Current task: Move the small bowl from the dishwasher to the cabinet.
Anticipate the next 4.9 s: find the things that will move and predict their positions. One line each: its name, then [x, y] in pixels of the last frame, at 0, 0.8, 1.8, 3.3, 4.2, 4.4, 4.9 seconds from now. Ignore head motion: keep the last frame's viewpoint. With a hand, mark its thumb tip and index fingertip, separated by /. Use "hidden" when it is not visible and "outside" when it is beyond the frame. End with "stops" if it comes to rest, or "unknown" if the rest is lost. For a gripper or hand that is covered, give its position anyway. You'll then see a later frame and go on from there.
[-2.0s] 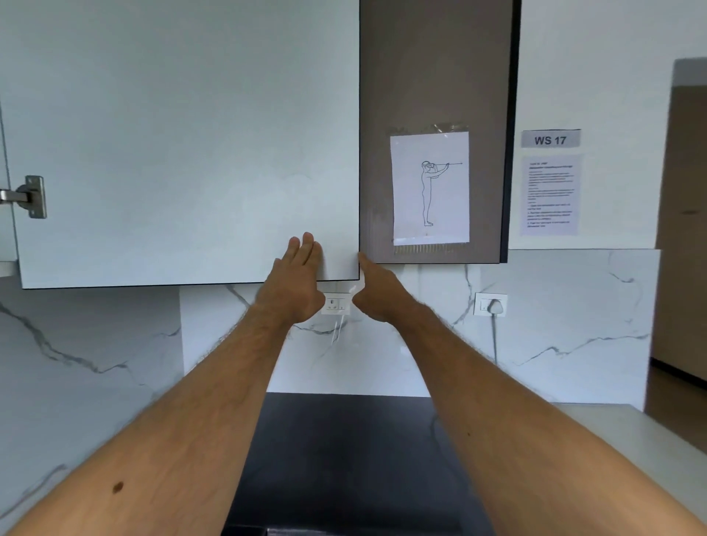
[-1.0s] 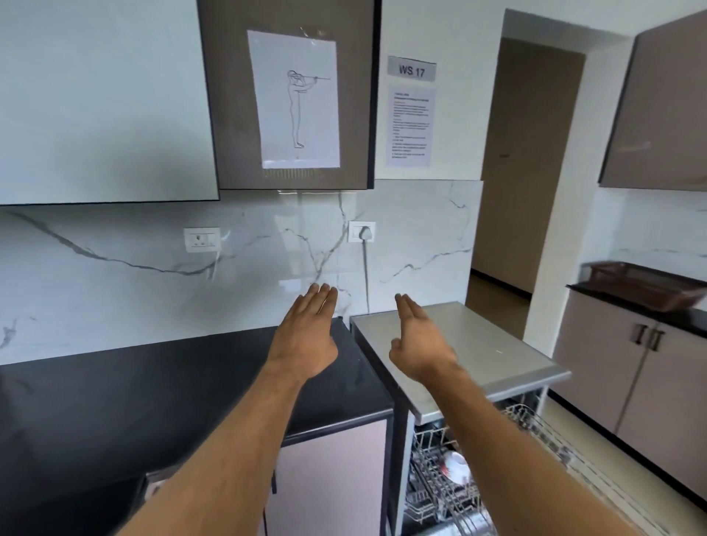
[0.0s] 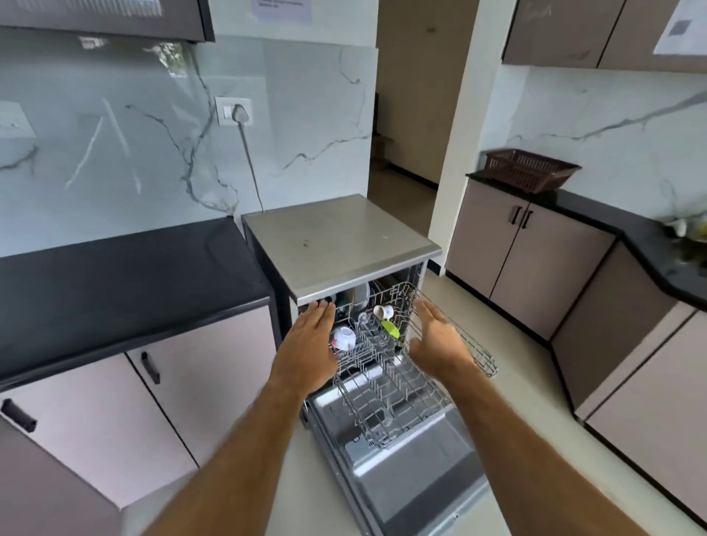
small white bowl with red floral pattern: [344, 338] [344, 338] [344, 338] [347, 320] [415, 368] [413, 376] [323, 446]
left hand: [323, 344]/[328, 293] [362, 364]/[363, 322] [352, 357]/[350, 328] [355, 322]/[348, 315] [441, 380]/[416, 358] [442, 386]/[417, 363] [361, 456]/[306, 432]
right hand: [416, 344]/[416, 294] [445, 351]/[435, 318] [388, 352]/[384, 333] [351, 329]/[353, 311] [415, 394]/[415, 350] [414, 407]/[409, 361] [325, 492]/[319, 418]

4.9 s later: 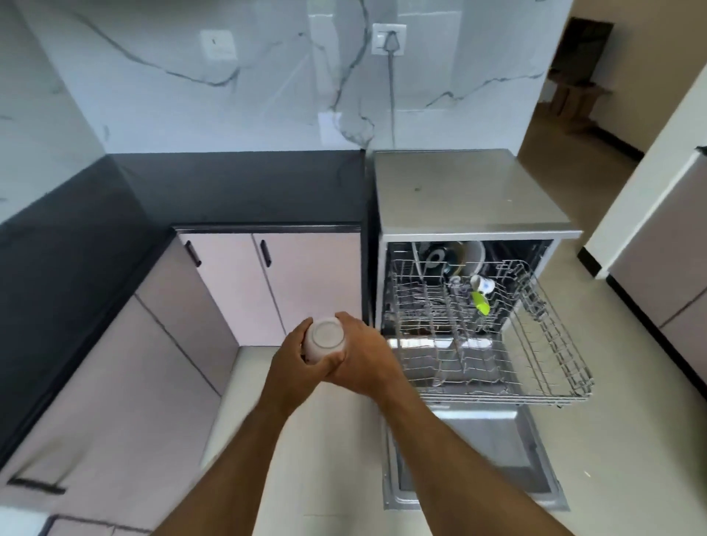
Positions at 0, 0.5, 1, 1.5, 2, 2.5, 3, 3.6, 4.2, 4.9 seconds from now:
small white bowl with red floral pattern: [325, 338] [42, 354] outside outside outside outside outside outside outside outside
left hand: [345, 357]/[317, 322] [80, 370]/[35, 331] outside outside outside outside outside outside outside outside
right hand: [306, 365]/[334, 319] [5, 400]/[51, 331] outside outside outside outside outside outside outside outside

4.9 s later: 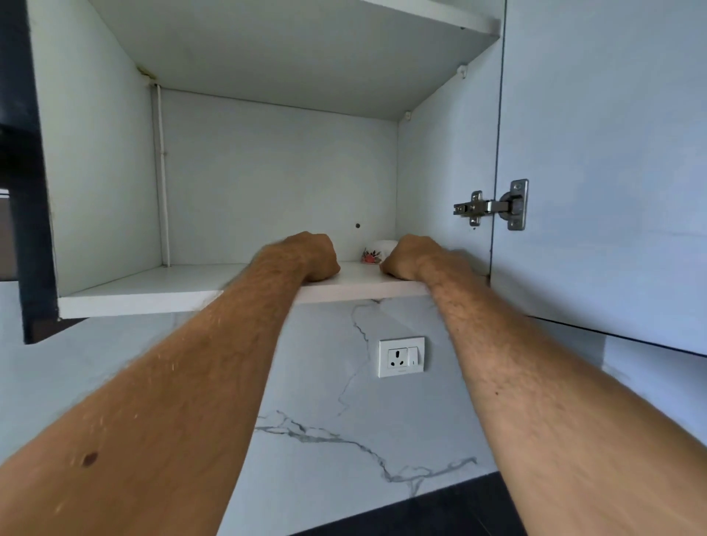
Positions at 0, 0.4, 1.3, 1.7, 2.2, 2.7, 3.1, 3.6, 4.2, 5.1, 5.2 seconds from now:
left hand: [332, 268]/[324, 267] [314, 262]/[315, 259] outside/[556, 487] outside unknown
right hand: [386, 264]/[398, 256] [405, 263]/[401, 282] outside unknown

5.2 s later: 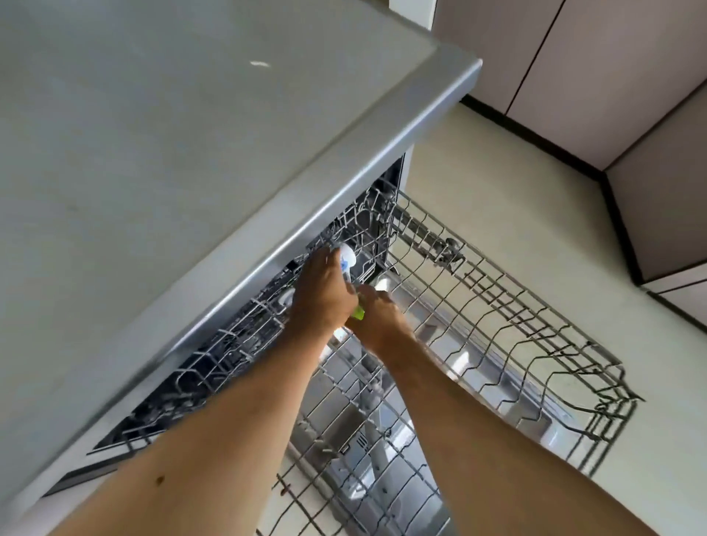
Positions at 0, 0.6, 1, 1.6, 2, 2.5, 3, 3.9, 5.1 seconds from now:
white cup with blue flowers: [345, 259] [348, 263] [346, 318] [352, 490] outside hidden hidden hidden hidden
small green cup: [358, 311] [379, 310] [427, 320] [449, 434] outside hidden hidden hidden hidden
left hand: [343, 283]/[336, 245] [349, 276]/[326, 242] [369, 338]/[344, 303] outside/[372, 487] outside unknown
right hand: [337, 315]/[354, 288] [368, 325]/[396, 293] [400, 336]/[440, 283] [406, 500]/[466, 381] outside/[508, 491] unknown

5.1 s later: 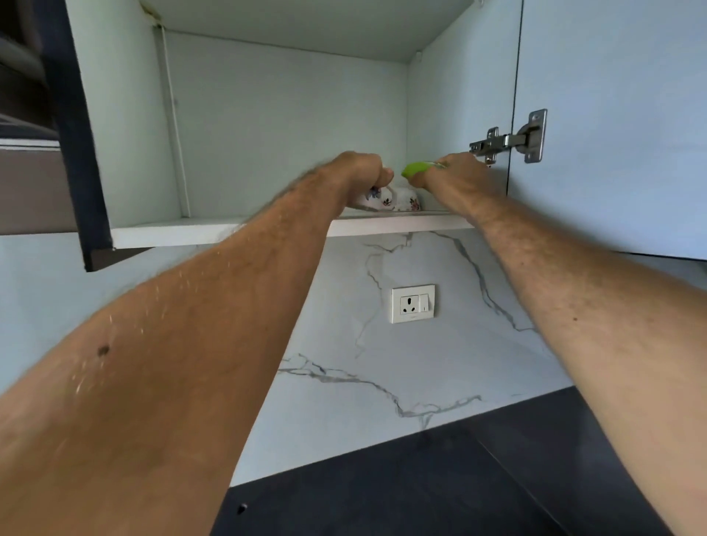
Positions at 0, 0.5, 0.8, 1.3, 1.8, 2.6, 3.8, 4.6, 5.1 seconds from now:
small green cup: [419, 170] [409, 199] [408, 202] [410, 203] [411, 203] [428, 207] [428, 207] [428, 207] hidden
left hand: [388, 173]/[378, 181] [392, 201]/[378, 203] unknown
right hand: [410, 175]/[429, 175] [398, 208]/[418, 189] [395, 209]/[414, 203] [412, 205]/[414, 201] [411, 204]/[417, 194] [412, 183]/[430, 188] [462, 210]/[466, 226] outside unknown

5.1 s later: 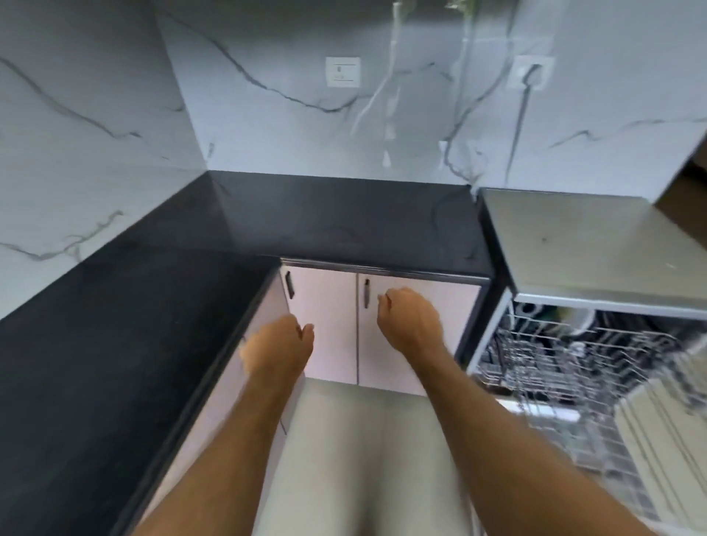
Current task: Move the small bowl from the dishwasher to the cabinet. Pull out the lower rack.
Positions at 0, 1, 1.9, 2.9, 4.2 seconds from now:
grey wire upper dishwasher rack: [602, 409] [602, 409] [602, 409] [606, 429] [564, 346]
left hand: [309, 321]/[293, 338] [620, 497]/[605, 496] [620, 422]/[614, 432] outside [574, 376]/[570, 385]
right hand: [384, 292]/[388, 313] outside outside [678, 524]/[662, 531] [610, 392]/[601, 391]

